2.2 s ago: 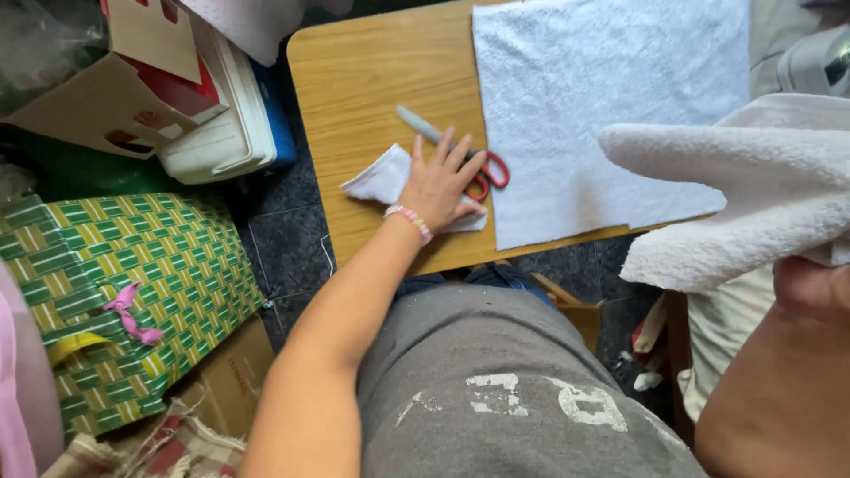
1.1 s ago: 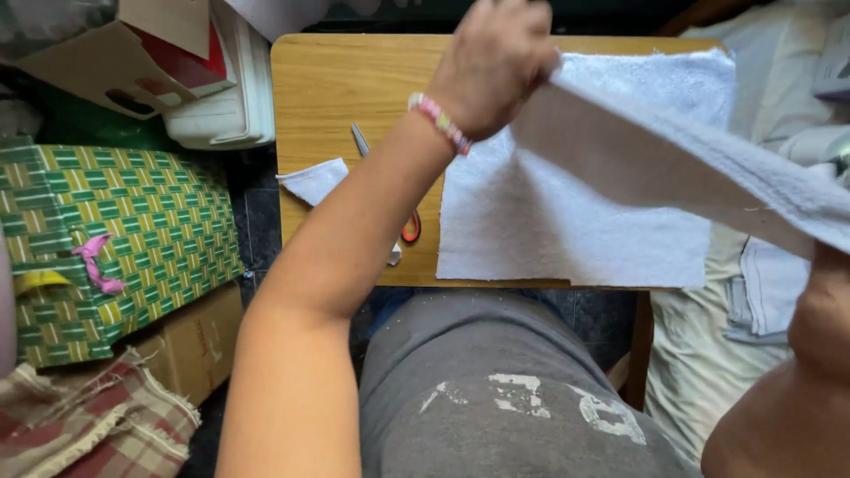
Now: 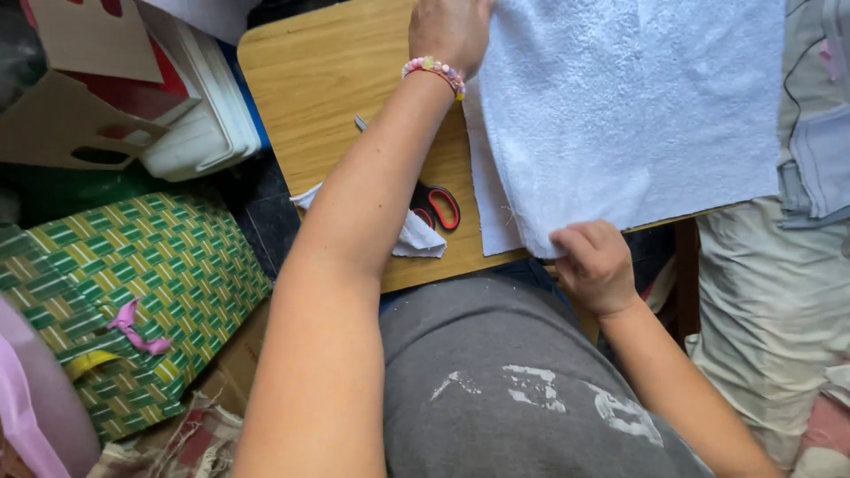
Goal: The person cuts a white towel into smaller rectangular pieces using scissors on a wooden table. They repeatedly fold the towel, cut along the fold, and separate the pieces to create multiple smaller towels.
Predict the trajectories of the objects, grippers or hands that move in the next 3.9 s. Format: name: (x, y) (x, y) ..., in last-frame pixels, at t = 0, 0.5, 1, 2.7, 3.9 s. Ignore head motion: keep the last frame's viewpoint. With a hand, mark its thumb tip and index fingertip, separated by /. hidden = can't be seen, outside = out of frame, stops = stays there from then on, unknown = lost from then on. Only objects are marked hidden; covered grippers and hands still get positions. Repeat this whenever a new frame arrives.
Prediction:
medium white towel piece with rounded corner: (564, 113) (556, 122) (549, 128) (545, 116) (543, 115)
right hand: (559, 245)/(552, 235) (523, 241)/(524, 244) (522, 246)/(519, 246) (507, 255)/(494, 251) (509, 264)/(496, 250)

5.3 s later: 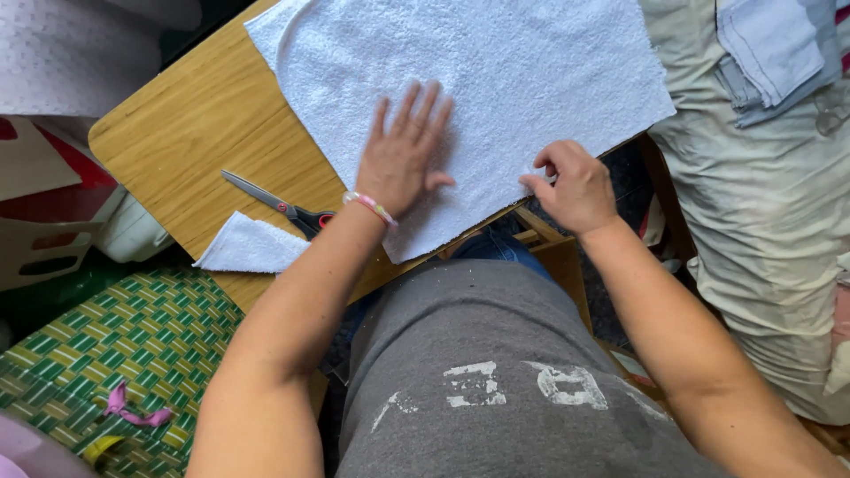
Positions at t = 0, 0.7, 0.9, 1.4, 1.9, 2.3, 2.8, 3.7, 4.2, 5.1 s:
red and black scissors: (292, 212) (292, 212) (292, 212) (262, 223) (280, 217) (301, 229) (611, 243) (561, 219) (555, 214) (552, 203)
left hand: (455, 184)/(448, 99) (455, 192)/(431, 111) (408, 161)/(366, 100) (200, 277)/(163, 252) (303, 262)/(263, 227) (300, 263)/(262, 225) (513, 246)/(521, 172) (524, 246)/(524, 168) (523, 247)/(526, 168) (524, 255)/(525, 170)
right hand: (531, 173)/(543, 166) (498, 176)/(494, 168) (424, 228)/(417, 227) (334, 223)/(328, 211) (332, 222)/(332, 209) (350, 241)/(346, 209) (602, 277)/(590, 239) (550, 253)/(537, 224) (541, 250)/(535, 223) (536, 232)/(540, 222)

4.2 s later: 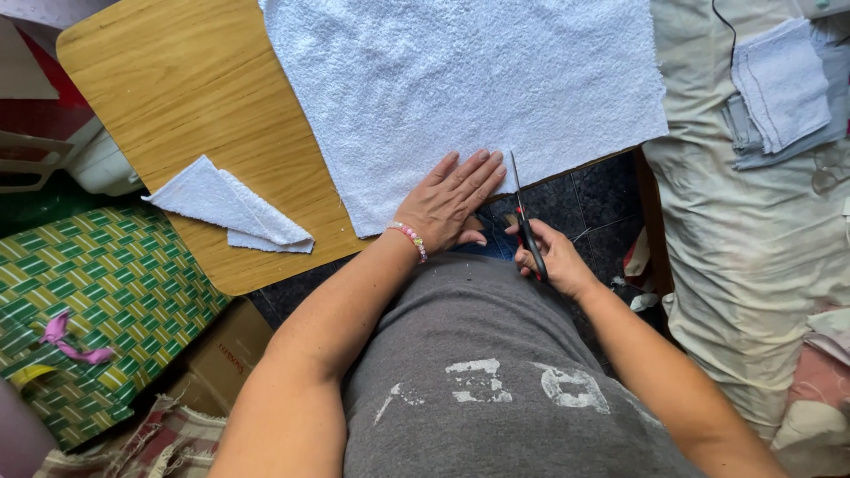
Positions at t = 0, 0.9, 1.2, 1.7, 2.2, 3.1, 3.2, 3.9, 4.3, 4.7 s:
red and black scissors: (523, 219) (525, 207) (522, 193) (523, 194) (523, 186) (516, 164) (516, 160) (515, 151) stops
left hand: (489, 249)/(505, 169) (488, 257)/(503, 171) (487, 259)/(503, 172) (487, 259)/(504, 174) (485, 260)/(504, 175) (484, 258)/(504, 177) (484, 257)/(505, 178) (479, 238)/(504, 183) (471, 221)/(499, 172) (470, 229)/(501, 175)
right hand: (508, 256)/(509, 229) (507, 237)/(513, 228) (504, 223)/(510, 218) (506, 219)/(510, 219) (502, 213)/(514, 217) (498, 191)/(512, 201) (497, 187)/(512, 198) (497, 176)/(510, 186) (494, 180)/(515, 202) (501, 171)/(512, 184)

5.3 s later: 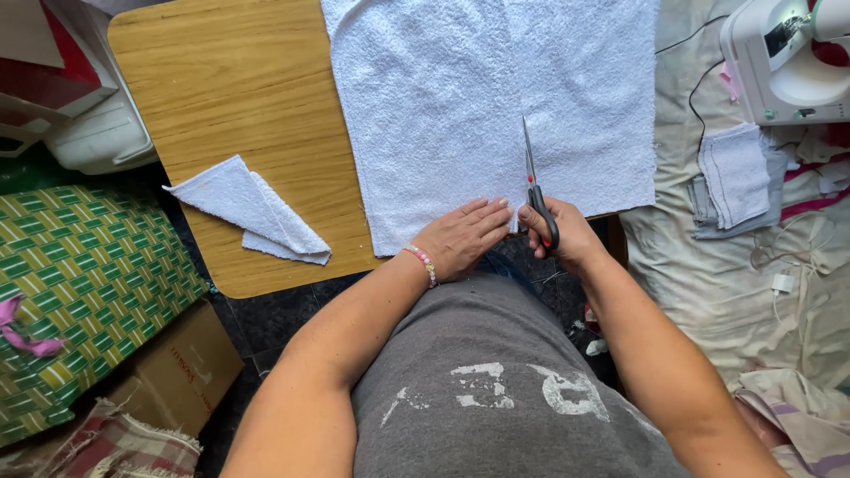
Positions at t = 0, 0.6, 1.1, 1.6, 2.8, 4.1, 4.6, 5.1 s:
red and black scissors: (534, 187) (534, 172) (534, 162) (534, 152) (529, 112) (525, 98) (524, 91) (521, 78)
left hand: (481, 245)/(512, 225) (484, 241)/(510, 228) (486, 240)/(509, 230) (491, 240)/(509, 230) (490, 241)/(508, 230) (495, 68)/outside (502, 76)/outside (501, 78)/outside
right hand: (516, 204)/(523, 220) (516, 190)/(524, 209) (516, 178)/(524, 197) (513, 171)/(522, 190) (511, 131)/(517, 154) (508, 116)/(513, 137) (506, 117)/(518, 134) (501, 101)/(516, 120)

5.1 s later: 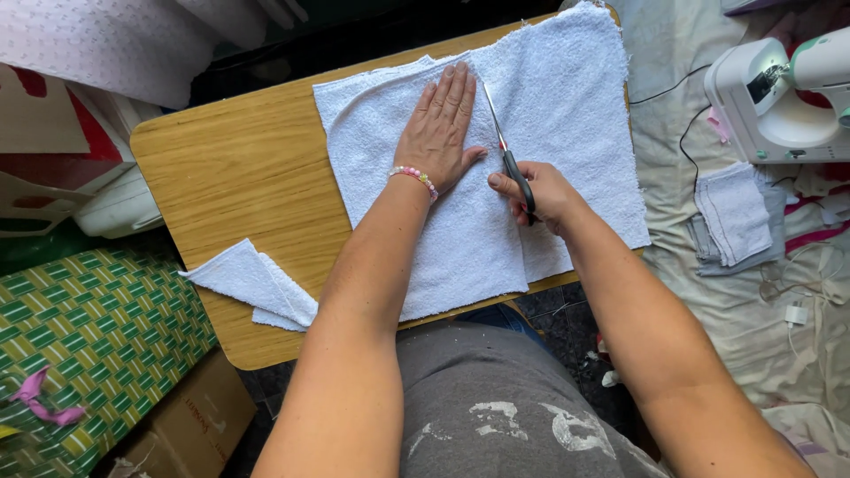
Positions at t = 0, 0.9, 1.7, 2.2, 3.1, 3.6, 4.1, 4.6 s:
red and black scissors: (506, 154) (500, 126) (499, 115) (498, 113) (492, 96) (489, 86) (566, 152) (523, 179)
large white towel: (563, 130) (563, 130) (563, 130) (563, 130) (563, 130) (563, 130) (562, 132) (565, 180)
left hand: (489, 150)/(474, 76) (491, 145)/(474, 76) (490, 142)/(473, 75) (489, 142)/(474, 75) (483, 140)/(475, 77) (485, 138)/(476, 76) (432, 152)/(421, 91) (244, 209)/(225, 170)
right hand: (489, 176)/(505, 191) (483, 144)/(496, 167) (484, 133)/(493, 153) (478, 134)/(493, 151) (472, 113)/(493, 134) (470, 102)/(489, 126) (524, 203)/(548, 191) (534, 220)/(551, 209)

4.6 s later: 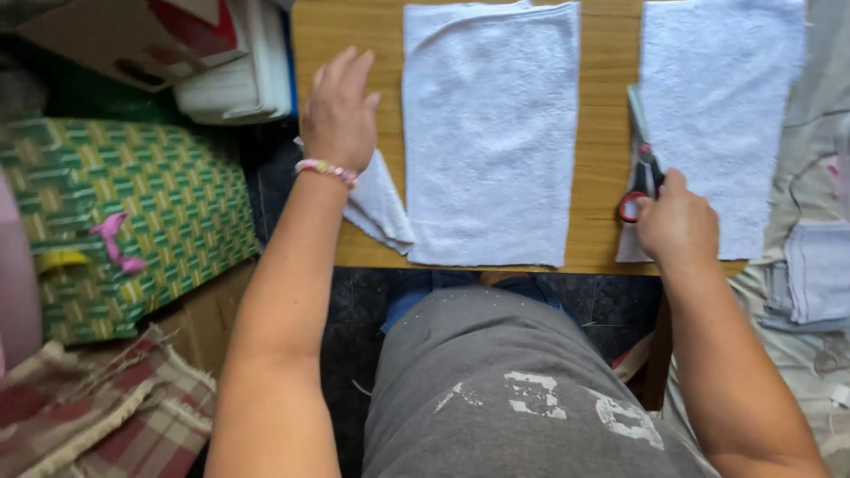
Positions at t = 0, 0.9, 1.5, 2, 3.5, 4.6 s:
red and black scissors: (644, 157) (644, 176) stops
small white towel strip: (376, 202) (454, 236) (493, 228) stops
left hand: (376, 99)/(376, 51) (417, 223)/(410, 218) (423, 231)/(412, 224) (419, 235)/(406, 235) stops
right hand: (643, 200)/(663, 194) (479, 242)/(484, 218) (551, 230)/(558, 218) (551, 234)/(565, 214) (564, 227)/(576, 215) (562, 230)/(576, 211)

